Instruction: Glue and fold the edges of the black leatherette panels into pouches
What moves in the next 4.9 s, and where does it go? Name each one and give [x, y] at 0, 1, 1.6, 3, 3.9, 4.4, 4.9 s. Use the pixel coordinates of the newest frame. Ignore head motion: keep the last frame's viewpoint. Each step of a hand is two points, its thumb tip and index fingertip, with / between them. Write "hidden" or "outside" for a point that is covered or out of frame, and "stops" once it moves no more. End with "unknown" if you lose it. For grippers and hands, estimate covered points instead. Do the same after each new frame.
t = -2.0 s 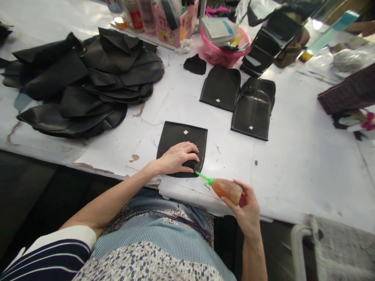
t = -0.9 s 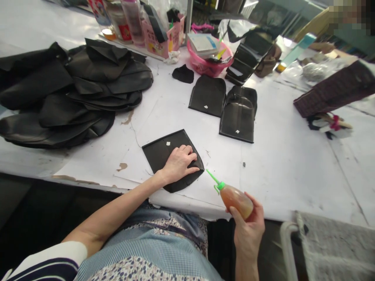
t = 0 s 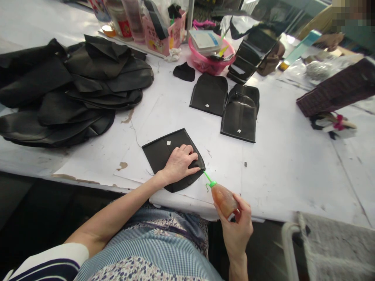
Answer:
amber glue bottle with green nozzle: [224, 201] [219, 205] [216, 210] [203, 214] [206, 212] [230, 208] [233, 209]
left hand: [198, 168]/[195, 161] [199, 167]/[195, 159] [200, 167]/[196, 159] [182, 180]/[189, 167] [183, 179]/[189, 167] [177, 181]/[184, 170] [193, 174]/[189, 164]
right hand: [219, 204]/[235, 195] [215, 209]/[229, 197] [211, 214]/[225, 201] [197, 220]/[211, 203] [202, 217]/[214, 202] [241, 209]/[228, 200] [231, 210]/[241, 202]

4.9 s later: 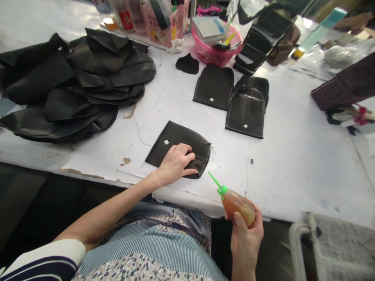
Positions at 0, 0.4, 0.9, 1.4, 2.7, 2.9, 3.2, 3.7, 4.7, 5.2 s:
black leatherette pouch panel: [180, 151] [180, 150] [180, 152] [180, 152] [181, 154] [182, 154] [180, 154] [181, 154] [182, 157] [184, 163]
amber glue bottle with green nozzle: [237, 208] [226, 208] [220, 209] [221, 207] [208, 211] [203, 209] [199, 208] [187, 204] [209, 195] [287, 192]
left hand: [196, 171]/[192, 161] [198, 169]/[192, 160] [196, 167]/[193, 159] [197, 167]/[193, 159] [200, 165]/[194, 156] [200, 165]/[194, 157] [186, 156]/[184, 153] [160, 156]/[155, 154] [157, 152]/[154, 154] [164, 153]/[155, 155]
right hand: [235, 209]/[246, 201] [220, 211]/[237, 202] [215, 212]/[232, 203] [215, 209]/[233, 202] [201, 214]/[219, 204] [196, 214]/[213, 202] [192, 213]/[210, 200] [180, 210]/[197, 195] [217, 193]/[209, 181] [306, 199]/[291, 184]

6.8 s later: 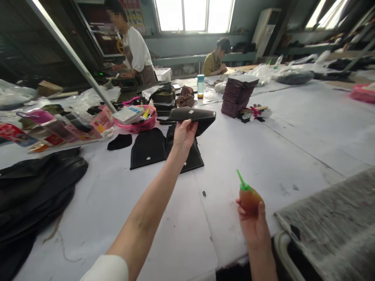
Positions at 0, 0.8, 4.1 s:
black leatherette pouch panel: [193, 119] [214, 130] [150, 127]
amber glue bottle with green nozzle: [250, 200] [250, 200] [117, 176]
left hand: [191, 123]/[187, 121] [219, 138]/[217, 136] [122, 175]/[112, 171]
right hand: [260, 201]/[252, 192] [258, 200]/[249, 193] [122, 133]/[134, 137]

